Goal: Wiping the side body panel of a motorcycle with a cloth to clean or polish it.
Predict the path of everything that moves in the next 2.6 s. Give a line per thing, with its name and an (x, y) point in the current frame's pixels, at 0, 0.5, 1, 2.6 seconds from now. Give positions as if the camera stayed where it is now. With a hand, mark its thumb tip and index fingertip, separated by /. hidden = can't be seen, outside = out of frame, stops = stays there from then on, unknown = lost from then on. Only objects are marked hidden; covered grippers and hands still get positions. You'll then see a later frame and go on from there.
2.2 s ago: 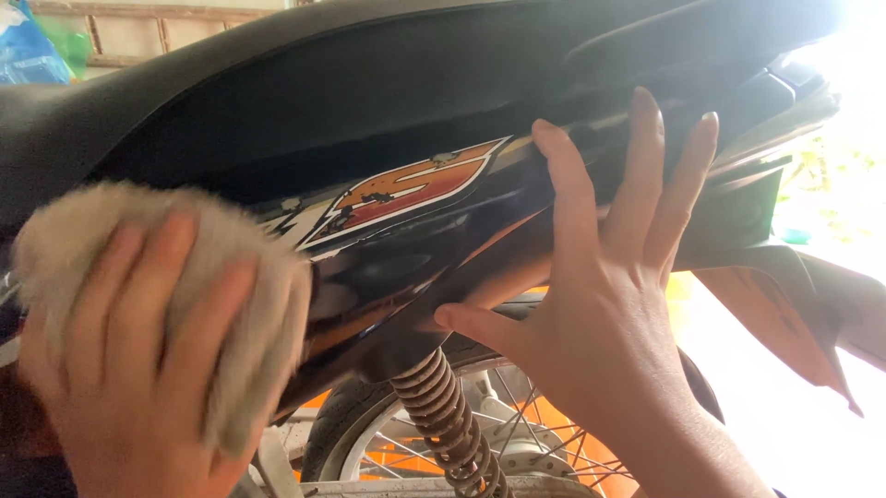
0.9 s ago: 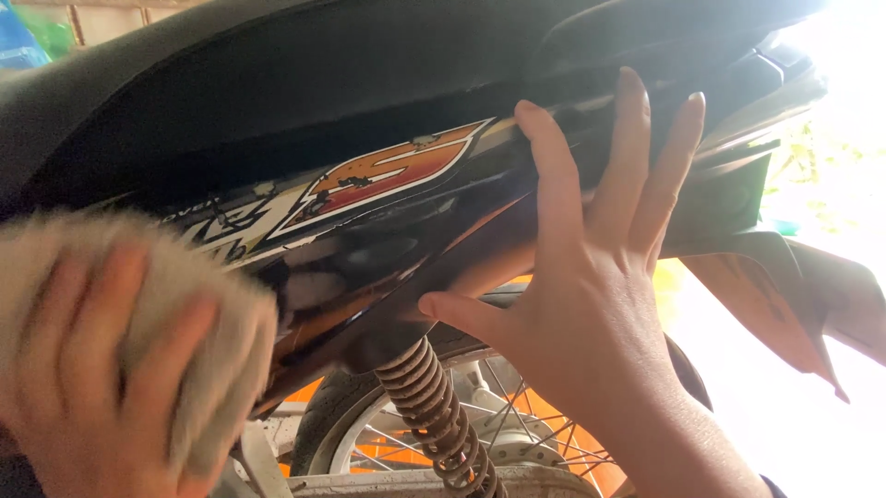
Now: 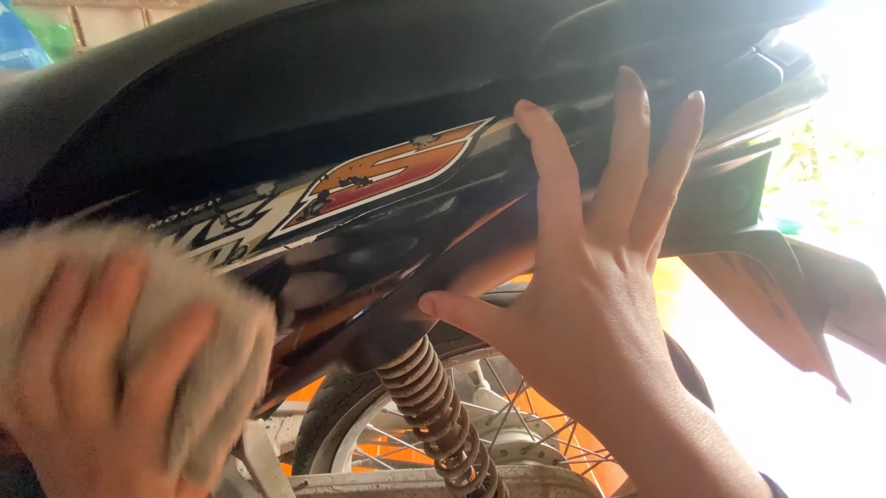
beige terry cloth: (136, 325) (128, 360) (130, 293) (447, 111)
left hand: (257, 337)/(200, 315) (266, 341)/(210, 333) (280, 274)/(234, 251) (287, 202)/(347, 122)
right hand: (414, 308)/(516, 113) (424, 304)/(519, 114) (420, 308)/(516, 118) (379, 306)/(394, 130)

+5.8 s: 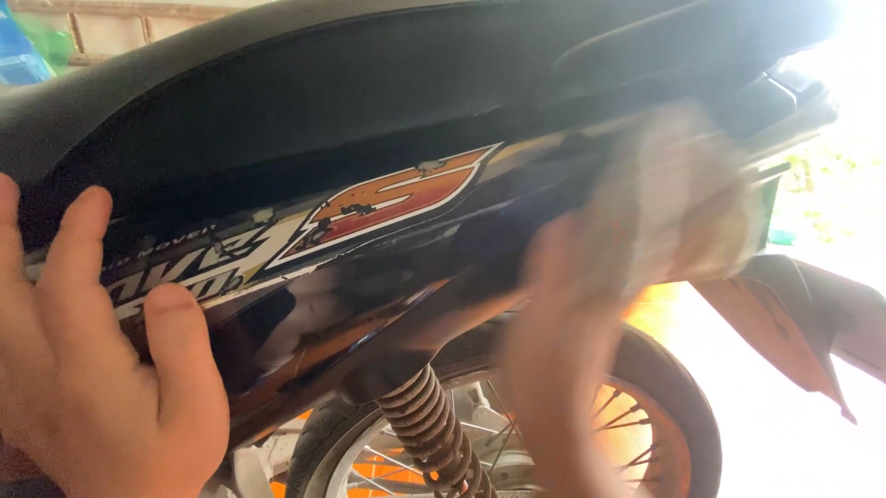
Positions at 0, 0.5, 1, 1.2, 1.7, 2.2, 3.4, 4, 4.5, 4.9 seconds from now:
beige terry cloth: (678, 201) (597, 236) (629, 204) (585, 190) (441, 269) (516, 246) (636, 233) (590, 194) (593, 189) (481, 236)
right hand: (575, 231)/(652, 177) (518, 265)/(596, 171) (531, 244)/(567, 160) (470, 255)/(534, 164) (424, 252)/(450, 218) (476, 273)/(488, 217) (541, 272)/(626, 155) (475, 237)/(504, 159) (479, 234)/(510, 163) (405, 298)/(409, 225)

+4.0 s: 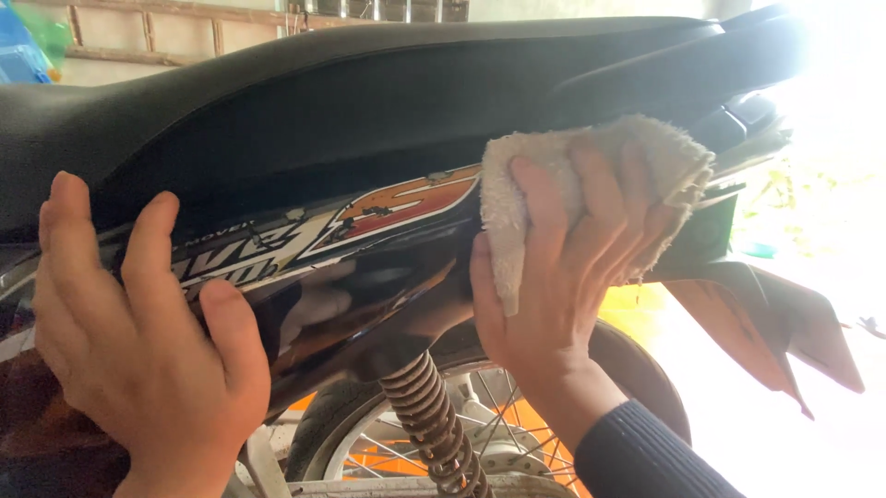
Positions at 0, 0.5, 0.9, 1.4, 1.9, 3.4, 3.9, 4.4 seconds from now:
beige terry cloth: (588, 201) (591, 197) (492, 234) (550, 213) (570, 198) (502, 218) (536, 209) (597, 193)
left hand: (203, 281)/(159, 201) (207, 278)/(163, 197) (213, 279)/(164, 197) (207, 281)/(162, 195) (203, 281)/(151, 195) (195, 280)/(145, 193) stops
right hand: (489, 235)/(517, 169) (491, 233)/(522, 172) (424, 286)/(431, 222) (484, 248)/(485, 198) (473, 248)/(495, 180) (420, 310)/(422, 195) (456, 279)/(459, 188) (498, 243)/(528, 169)

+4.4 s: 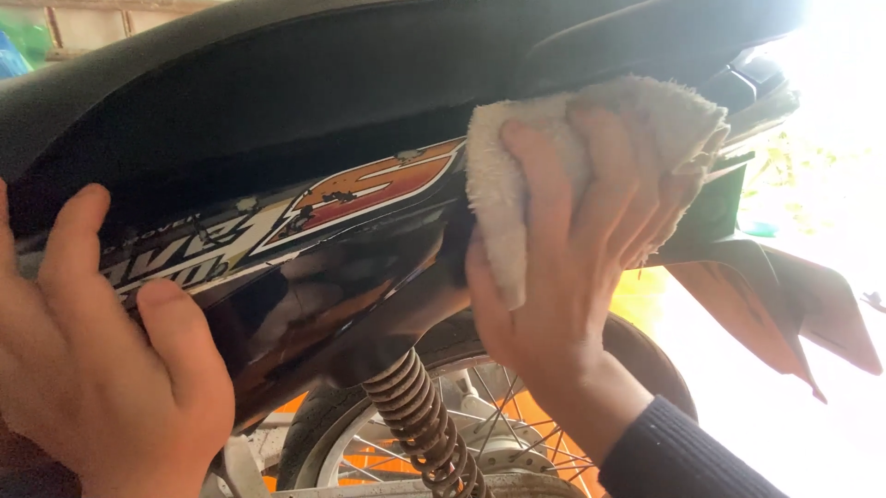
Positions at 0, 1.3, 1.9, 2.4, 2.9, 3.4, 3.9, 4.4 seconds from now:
beige terry cloth: (588, 169) (560, 184) (489, 201) (469, 210) (466, 212) (500, 199) (608, 166) (615, 164)
right hand: (483, 229)/(511, 146) (476, 258)/(486, 173) (416, 288)/(420, 171) (388, 304)/(396, 188) (409, 285)/(415, 186) (422, 274)/(421, 195) (549, 211)/(544, 145) (529, 236)/(551, 137)

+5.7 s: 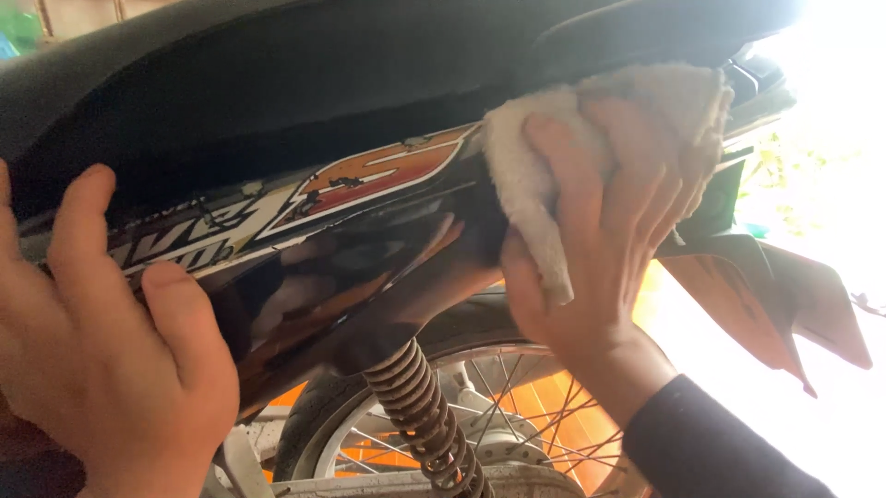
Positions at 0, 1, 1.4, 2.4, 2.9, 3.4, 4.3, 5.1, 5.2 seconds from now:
beige terry cloth: (606, 159) (586, 165) (581, 167) (454, 216) (560, 173) (554, 176) stops
right hand: (525, 228)/(525, 141) (490, 234)/(516, 139) (510, 232)/(518, 148) (381, 294)/(375, 191) (463, 239)/(493, 146) (456, 253)/(486, 152) (452, 247)/(484, 158) stops

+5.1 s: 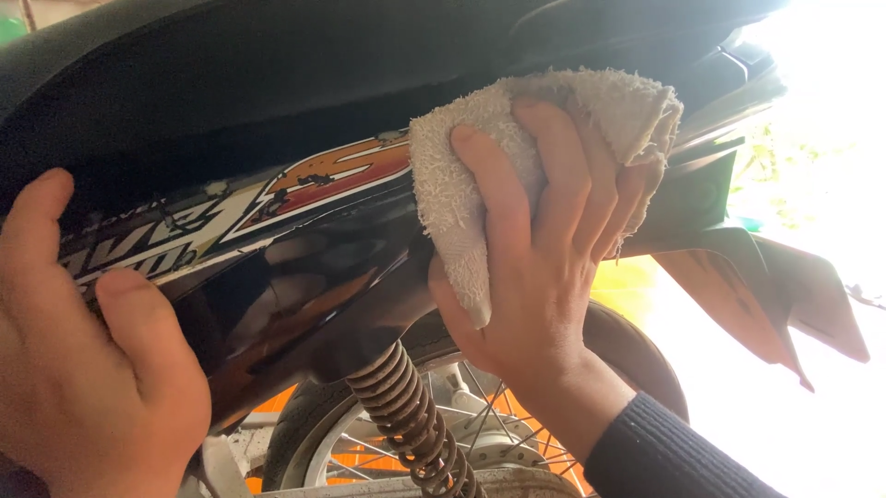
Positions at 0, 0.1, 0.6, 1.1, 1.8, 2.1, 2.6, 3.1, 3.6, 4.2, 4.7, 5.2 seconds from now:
beige terry cloth: (540, 170) (540, 171) (540, 171) (541, 170) (545, 171) (485, 190) (569, 165) (593, 159) (504, 188) (573, 163) (606, 154) (618, 155)
left hand: (121, 283)/(49, 178) (121, 285)/(49, 178) (120, 286)/(67, 182) (123, 282)/(80, 187) stops
right hand: (437, 247)/(467, 148) (436, 245)/(469, 149) (438, 244)/(467, 148) (433, 251)/(457, 142) (441, 239)/(476, 153) (384, 272)/(399, 152) (474, 238)/(489, 126) (500, 235)/(517, 113) (407, 278)/(426, 165) (494, 218)/(504, 131) (522, 216)/(529, 127) (524, 206)/(542, 117)

